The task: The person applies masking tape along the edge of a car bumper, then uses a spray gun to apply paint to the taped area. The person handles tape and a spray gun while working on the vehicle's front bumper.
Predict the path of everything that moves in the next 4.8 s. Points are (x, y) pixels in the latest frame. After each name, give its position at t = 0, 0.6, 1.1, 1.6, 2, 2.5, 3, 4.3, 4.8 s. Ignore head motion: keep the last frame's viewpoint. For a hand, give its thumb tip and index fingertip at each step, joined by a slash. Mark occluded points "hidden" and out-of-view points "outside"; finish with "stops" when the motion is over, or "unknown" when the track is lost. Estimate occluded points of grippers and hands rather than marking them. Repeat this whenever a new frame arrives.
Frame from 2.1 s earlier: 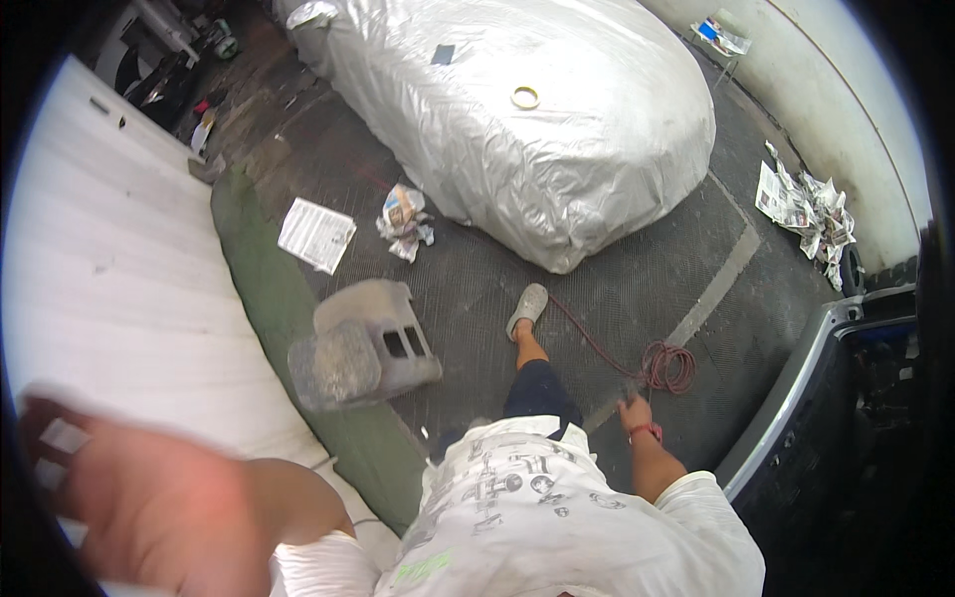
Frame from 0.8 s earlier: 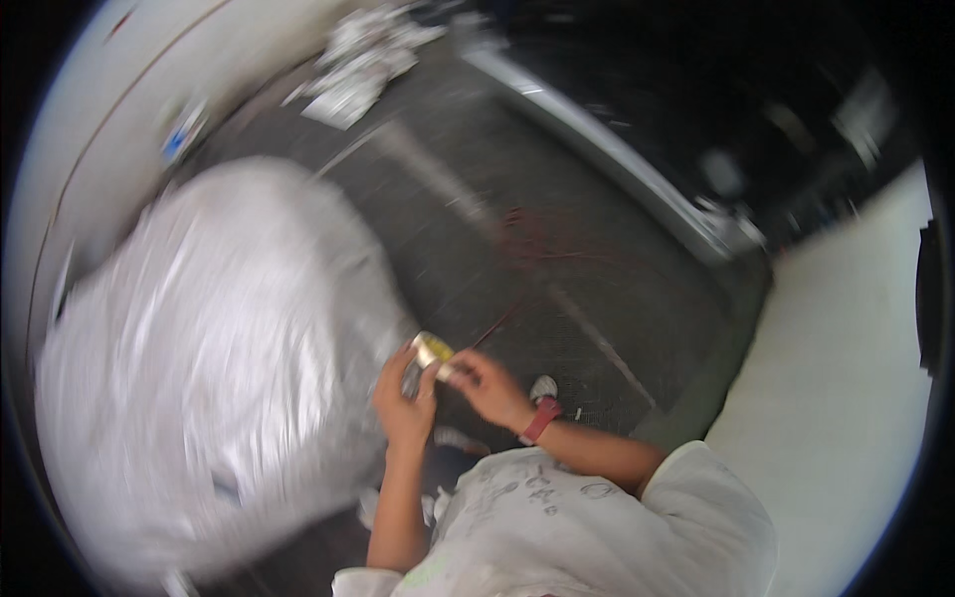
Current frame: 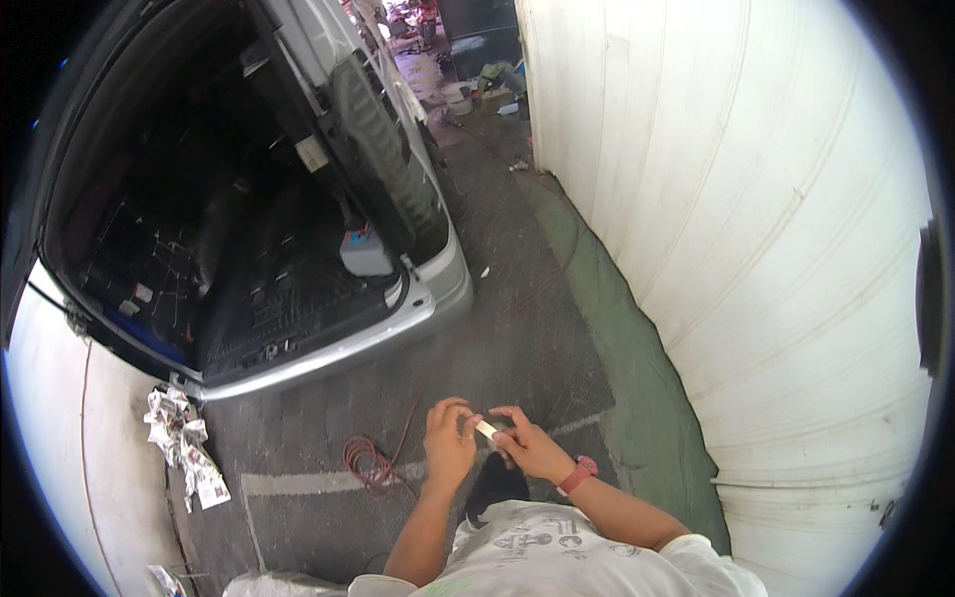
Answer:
roll of masking tape: (488, 433) (545, 200) (521, 128) (486, 83) (461, 73) (453, 57) (445, 53) (431, 92) hidden
small piece of masking tape: hidden (506, 215) (510, 135) (488, 93) (472, 79) (450, 67) (448, 64) (431, 101) (410, 98)
left hand: (478, 417)/(468, 416) (502, 208)/(501, 213) (511, 142)/(505, 143) (486, 98)/(481, 97) (463, 84)/(464, 87) (446, 68)/(448, 71) (445, 63)/(447, 65) (431, 101)/(431, 105) (437, 122)/(432, 125)
right hand: (497, 435)/(491, 425) (541, 234)/(541, 236) (525, 138)/(526, 137) (491, 94)/(492, 94) (473, 77)/(473, 78) (451, 64)/(450, 65) (449, 64)/(448, 65) (433, 100)/(431, 101) (412, 98)/(411, 98)

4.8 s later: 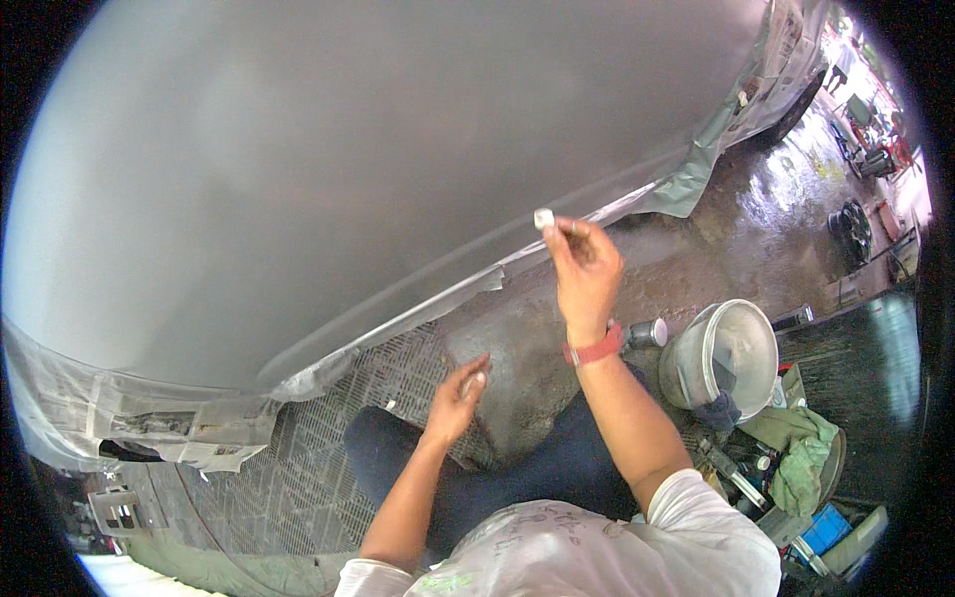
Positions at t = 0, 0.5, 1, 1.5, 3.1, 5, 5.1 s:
small piece of masking tape: (543, 218) (531, 117) (533, 113) hidden (534, 109) stops
left hand: (484, 375)/(483, 353) (508, 402)/(506, 387) (511, 399)/(510, 384) stops
right hand: (550, 230)/(556, 225) (541, 126)/(547, 121) (543, 120)/(552, 118) unknown

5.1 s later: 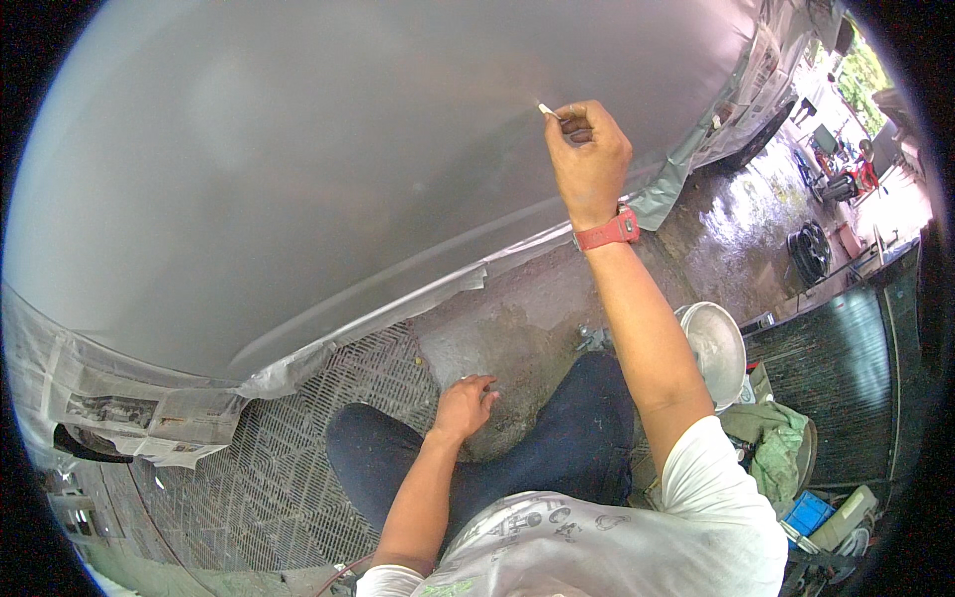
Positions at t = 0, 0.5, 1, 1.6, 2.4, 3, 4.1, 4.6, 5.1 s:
roll of masking tape: hidden hidden hidden hidden (462, 345) (495, 319) (501, 359) (490, 348) (356, 423)
small piece of masking tape: (546, 110) (547, 110) (546, 111) (547, 110) (546, 301) (538, 366) (537, 342) (531, 327) (562, 325)
right hand: (553, 116)/(561, 115) (553, 115)/(562, 115) (551, 116)/(561, 117) (549, 117)/(561, 117) (550, 306)/(555, 285) (549, 361)/(530, 368) (544, 346)/(544, 332) (538, 332)/(531, 324) (572, 338)/(576, 330)

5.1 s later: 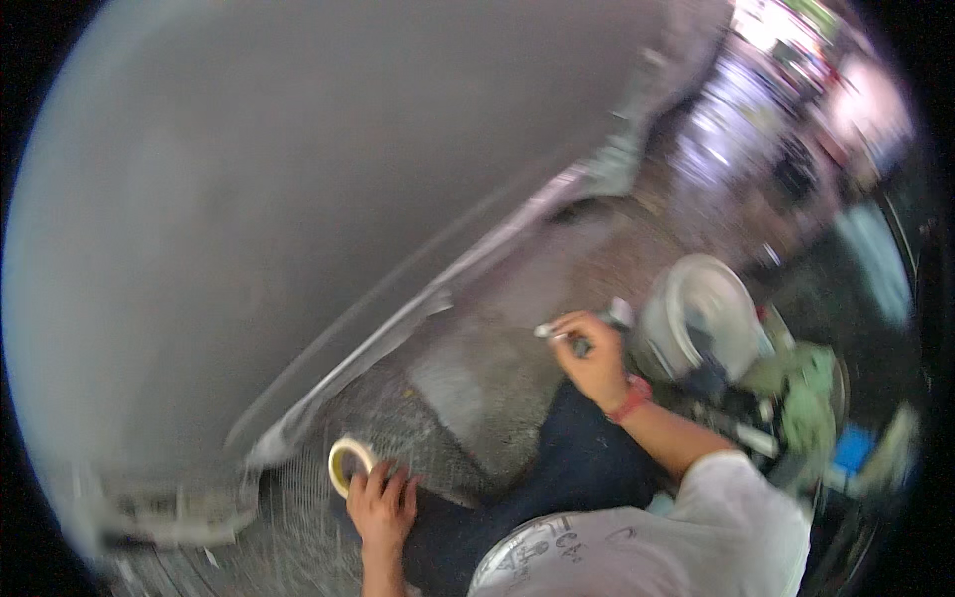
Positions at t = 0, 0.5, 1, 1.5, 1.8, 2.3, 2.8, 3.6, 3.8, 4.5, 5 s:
roll of masking tape: (352, 466) (381, 509) outside hidden hidden hidden hidden hidden hidden hidden hidden
small piece of masking tape: (545, 331) (584, 455) (758, 488) (763, 498) (745, 530) (729, 401) hidden hidden hidden (790, 495) (749, 496)
left hand: (415, 477)/(404, 465) (437, 529)/(427, 522) outside outside outside outside outside outside outside outside outside
right hand: (558, 344)/(561, 335) (584, 463)/(586, 452) (759, 495)/(755, 484) (760, 507)/(758, 497) (748, 527)/(749, 518) (742, 443)/(659, 165) (741, 528)/(743, 506) (737, 534)/(740, 505) (747, 531)/(750, 503) (789, 505)/(786, 494) (746, 506)/(742, 489)

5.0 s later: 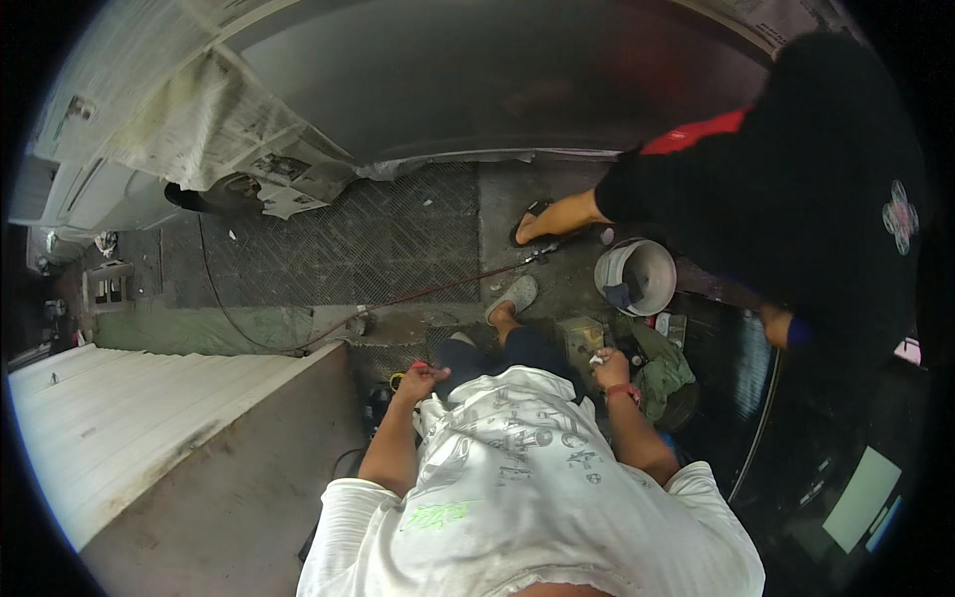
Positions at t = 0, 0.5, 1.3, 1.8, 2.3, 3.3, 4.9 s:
small piece of masking tape: (597, 360) (587, 264) (581, 114) (582, 106) stops
left hand: (442, 374)/(435, 375) (464, 314)/(459, 307) (567, 153)/(586, 160) (573, 155)/(584, 169) (577, 153)/(589, 168) stops
right hand: (592, 363)/(596, 352) (583, 263)/(585, 258) (582, 119)/(586, 114) (584, 111)/(587, 108) stops

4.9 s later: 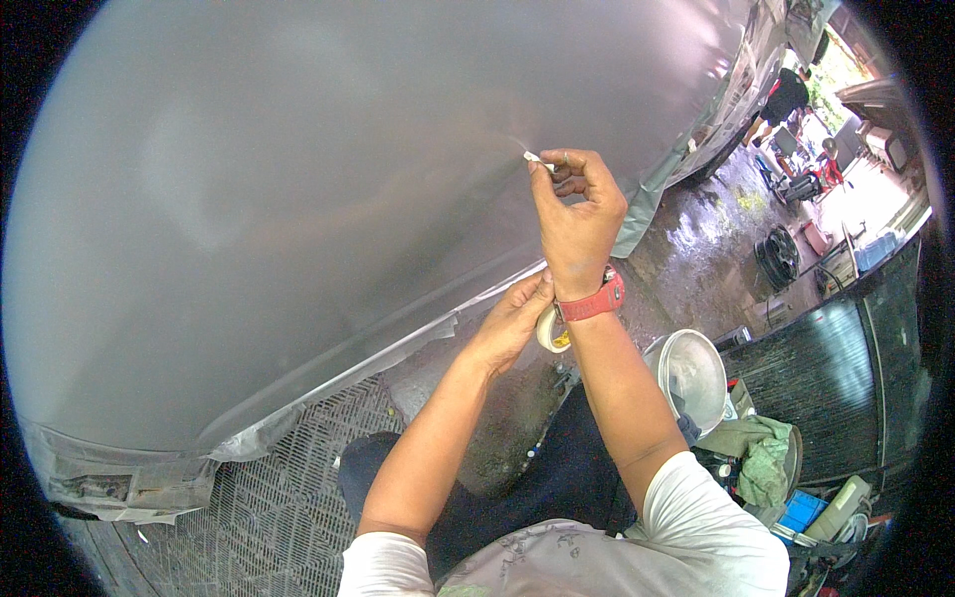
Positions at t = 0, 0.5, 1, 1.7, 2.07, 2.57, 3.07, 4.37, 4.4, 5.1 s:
small piece of masking tape: (534, 158) (536, 159) (533, 158) (538, 159) (535, 161) (533, 159) (537, 162) (539, 164) (540, 166) (556, 162)
right hand: (539, 165)/(548, 157) (539, 166)/(549, 159) (539, 164)/(546, 157) (543, 169)/(551, 161) (545, 173)/(547, 160) (545, 171)/(545, 158) (549, 174)/(548, 158) (549, 175)/(550, 162) (550, 177)/(550, 164) (565, 173)/(574, 157)

